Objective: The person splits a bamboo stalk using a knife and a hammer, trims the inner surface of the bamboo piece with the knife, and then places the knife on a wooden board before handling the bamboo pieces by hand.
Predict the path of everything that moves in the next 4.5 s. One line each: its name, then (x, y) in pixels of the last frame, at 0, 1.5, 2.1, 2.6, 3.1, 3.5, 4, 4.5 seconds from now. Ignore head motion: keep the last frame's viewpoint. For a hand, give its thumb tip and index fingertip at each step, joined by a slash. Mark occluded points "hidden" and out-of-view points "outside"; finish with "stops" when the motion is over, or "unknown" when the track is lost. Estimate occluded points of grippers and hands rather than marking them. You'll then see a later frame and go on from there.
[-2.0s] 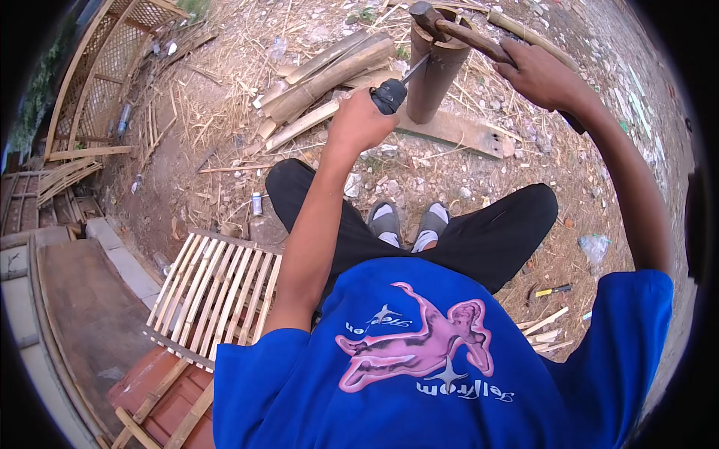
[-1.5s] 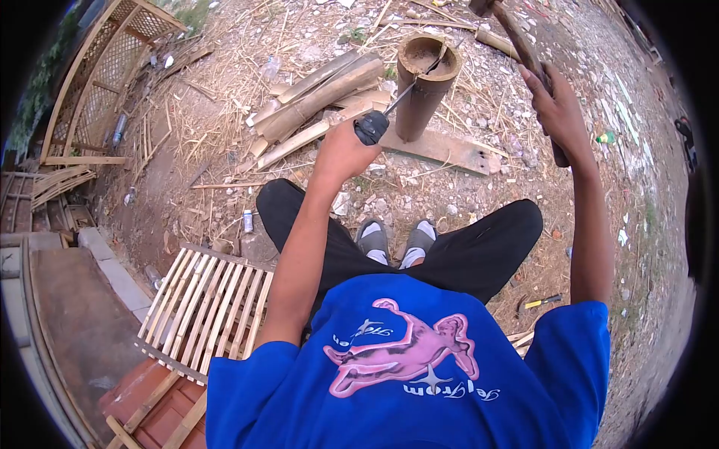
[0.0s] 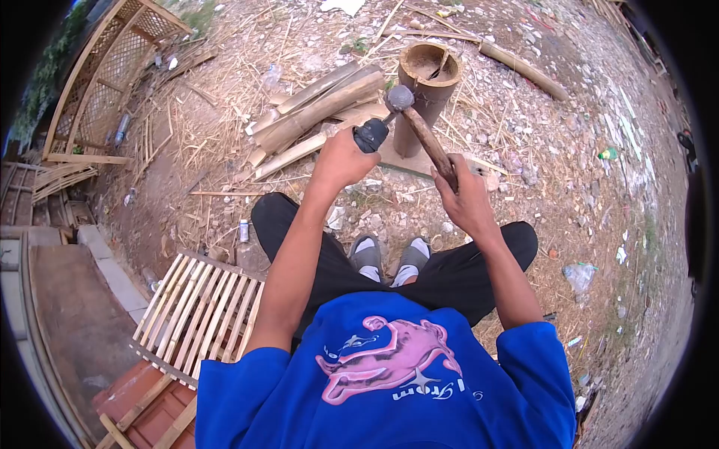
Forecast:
wooden-handled hammer: (427, 137) (448, 113) (480, 94) (484, 100) (463, 162) (521, 88) (472, 123) (458, 183)
long knife with black wrapped handle: (388, 119) (389, 130) (380, 125) (391, 115) (390, 117) (397, 116) (395, 118) (403, 118)
thick bamboo stalk: (425, 101) (417, 117) (414, 104) (420, 98) (420, 94) (426, 94) (427, 92) (419, 89)
left hand: (372, 156)/(357, 148) (376, 167)/(365, 160) (359, 166)/(350, 160) (369, 150)/(359, 148) (373, 144)/(366, 142) (382, 152)/(375, 146) (378, 152)/(369, 144) (401, 161)/(387, 156)
right hand: (439, 174)/(447, 160) (455, 157)/(467, 154) (477, 109)/(485, 117) (481, 105)/(487, 113) (473, 158)/(481, 160) (508, 104)/(517, 100) (481, 144)/(484, 131) (457, 196)/(463, 192)

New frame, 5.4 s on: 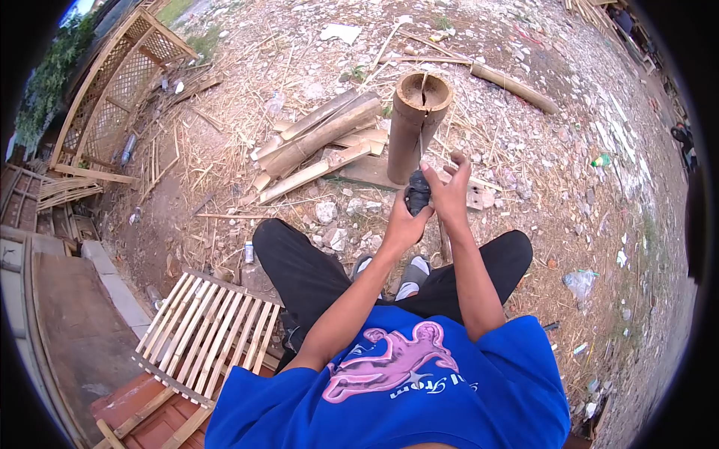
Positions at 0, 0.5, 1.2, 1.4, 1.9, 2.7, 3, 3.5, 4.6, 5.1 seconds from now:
wooden-handled hammer: (444, 239) (444, 239) (444, 239) (444, 239) (444, 239) (444, 239) (444, 239) (444, 239) (492, 126) (513, 80)
long knife with black wrapped handle: (421, 157) (433, 177) (430, 168) (424, 172) (420, 174) (411, 178) (420, 169) (379, 166) (367, 154) (370, 156)
thick bamboo stalk: (415, 130) (409, 158) (408, 139) (404, 145) (399, 158) (411, 146) (418, 137) (410, 136) (397, 129) (401, 130)
left hand: (428, 210)/(417, 193) (441, 124)/(443, 98) (442, 116)/(448, 92) (430, 115)/(441, 94) (418, 123)/(430, 105) (432, 119)/(440, 103) (427, 96)/(434, 75) (377, 189)/(367, 174) (362, 179)/(351, 170) (365, 178)/(354, 169)
right hand: (424, 164)/(445, 156) (425, 214)/(431, 210) (430, 201)/(435, 184) (424, 204)/(431, 186) (417, 209)/(426, 191) (399, 211)/(414, 196) (411, 208)/(423, 187) (392, 217)/(391, 202) (482, 156)/(492, 148) (506, 107)/(509, 111)

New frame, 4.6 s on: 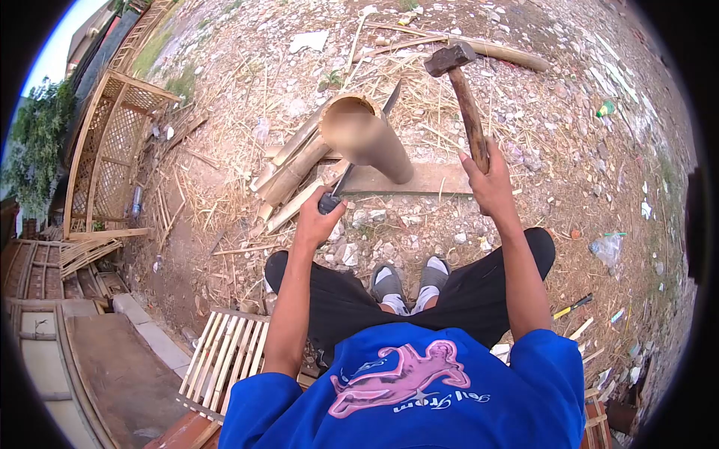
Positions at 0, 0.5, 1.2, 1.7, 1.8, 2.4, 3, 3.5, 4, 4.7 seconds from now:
wooden-handled hammer: (470, 114) (470, 61) (465, 96) (483, 61) (474, 81) (447, 108) (441, 130) (448, 109) (478, 173) (482, 63)
long knife with black wrapped handle: (345, 175) (348, 177) (344, 171) (355, 156) (357, 154) (357, 155) (360, 158) (357, 161) (354, 166) (351, 154)
thick bamboo stalk: (371, 140) (374, 142) (370, 139) (382, 128) (384, 126) (383, 126) (387, 128) (379, 127) (384, 133) (378, 125)
left hand: (345, 203)/(334, 195) (347, 203)/(335, 194) (340, 196)/(328, 186) (348, 182)/(338, 173) (351, 179)/(340, 172) (349, 178)/(339, 171) (350, 182)/(342, 175) (352, 184)/(343, 174) (345, 189)/(335, 176) (341, 174)/(335, 167)
right hand: (465, 153)/(476, 140) (469, 98)/(478, 98) (469, 144)/(480, 135) (482, 94)/(492, 93) (467, 119)/(478, 117) (452, 137)/(463, 132) (449, 153)/(460, 145) (451, 141)/(464, 137) (476, 197)/(486, 192) (470, 97)/(478, 86)

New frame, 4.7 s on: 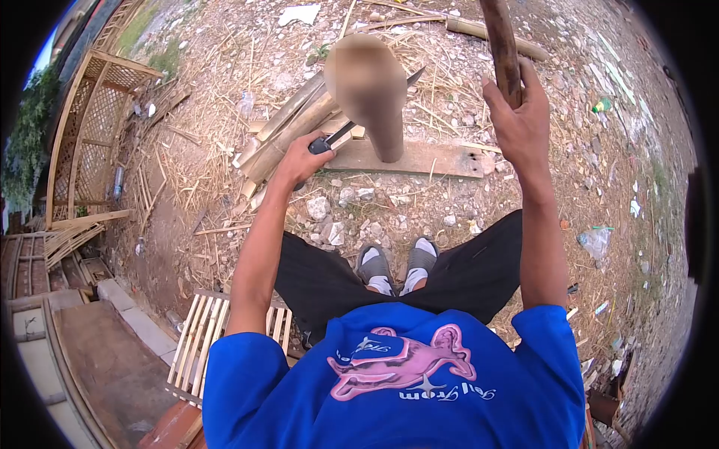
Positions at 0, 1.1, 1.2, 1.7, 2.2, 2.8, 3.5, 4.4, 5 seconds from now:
wooden-handled hammer: (503, 47) (448, 120) (455, 88) (437, 115) (425, 118) (427, 105) (428, 144) (447, 166) (430, 203)
long knife with black wrapped handle: (344, 130) (334, 131) (337, 130) (330, 132) (339, 130) (349, 127) (347, 141) (350, 164) (383, 170)
thick bamboo stalk: (374, 101) (368, 100) (372, 101) (363, 100) (371, 98) (374, 90) (358, 102) (337, 144) (388, 126)
left hand: (332, 152)/(325, 144) (323, 150)/(316, 141) (329, 151)/(321, 143) (318, 151)/(311, 143) (326, 150)/(319, 136) (341, 147)/(334, 141) (341, 166)/(332, 157) (350, 183)/(339, 175) (365, 180)/(375, 182)
right hand: (486, 81)/(494, 71) (455, 156)/(456, 140) (463, 129)/(462, 110) (447, 149)/(446, 134) (445, 146)/(443, 137) (446, 130)/(444, 119) (443, 175)/(443, 166) (451, 194)/(454, 188) (385, 201)/(380, 201)

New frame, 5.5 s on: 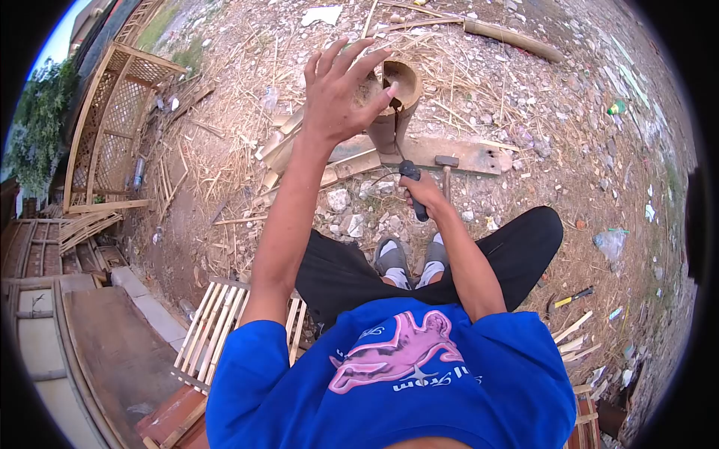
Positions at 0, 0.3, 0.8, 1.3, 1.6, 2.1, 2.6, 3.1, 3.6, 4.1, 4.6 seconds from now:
long knife with black wrapped handle: (399, 152) (402, 142) (459, 133) (486, 152) (454, 126) (395, 97) (391, 99) (392, 96) (397, 96) (396, 95) (384, 103)
thick bamboo stalk: (390, 112) (369, 107) (355, 107) (341, 117) (353, 118) (385, 123) (381, 127) (393, 130) (397, 130) (396, 132) (392, 135)
split bamboo half: hidden (410, 80) (484, 149) stops
left hand: (387, 86)/(386, 52) (375, 65)/(379, 48) (337, 63)/(335, 66) (302, 78)/(278, 68) (326, 73)/(319, 70) (344, 49)/(344, 53) (369, 118)/(345, 99) (380, 120)/(361, 97) (379, 114)/(365, 93) (377, 114)/(366, 91) (381, 117)/(363, 102)
right hand: (401, 182)/(405, 181) (413, 182)/(422, 165) (458, 166)/(465, 161) (472, 181)/(477, 181) (448, 181)/(454, 169) (401, 180)/(407, 156) (403, 188)/(408, 166) (401, 180)/(408, 155) (402, 178)/(411, 155) (402, 175)/(408, 153) (397, 184)/(403, 163)

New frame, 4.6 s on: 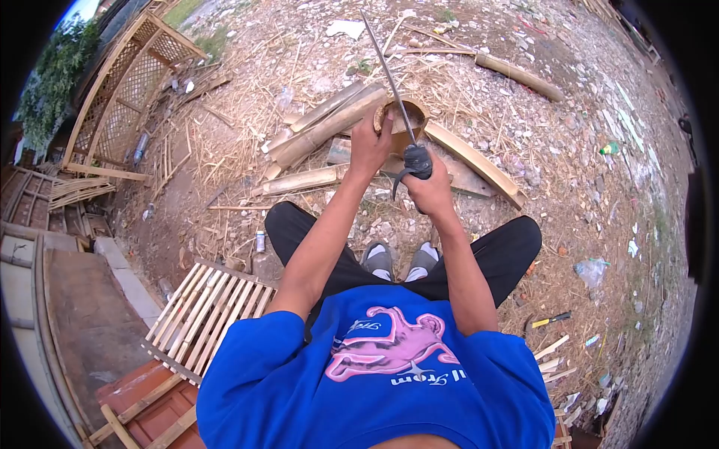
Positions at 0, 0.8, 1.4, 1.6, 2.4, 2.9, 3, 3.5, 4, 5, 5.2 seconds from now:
long knife with black wrapped handle: (400, 104) (404, 105) (413, 102) (409, 101) (430, 116) (426, 117) (425, 116) (432, 117) (433, 117) (449, 85) (434, 104)
thick bamboo stalk: (401, 135) (405, 134) (410, 126) (408, 126) (429, 141) (425, 137) (424, 137) (430, 138) (434, 141) (438, 109) (428, 121)
left hand: (395, 117)/(381, 103) (392, 139)/(387, 116) (415, 147)/(401, 116) (407, 144)/(394, 123) (416, 138)/(409, 127) (414, 139)/(404, 125) (416, 138)/(407, 124) (424, 136)/(416, 119) (424, 142)/(412, 121) (419, 108)/(415, 94) (419, 139)/(407, 118)
right hand: (401, 173)/(408, 158) (403, 175)/(409, 159) (411, 163)/(417, 149) (406, 169)/(413, 156) (414, 181)/(423, 173) (410, 180)/(421, 167) (413, 180)/(425, 164) (416, 177)/(428, 168) (409, 177)/(420, 170) (426, 150)/(441, 140) (424, 160)/(432, 147)

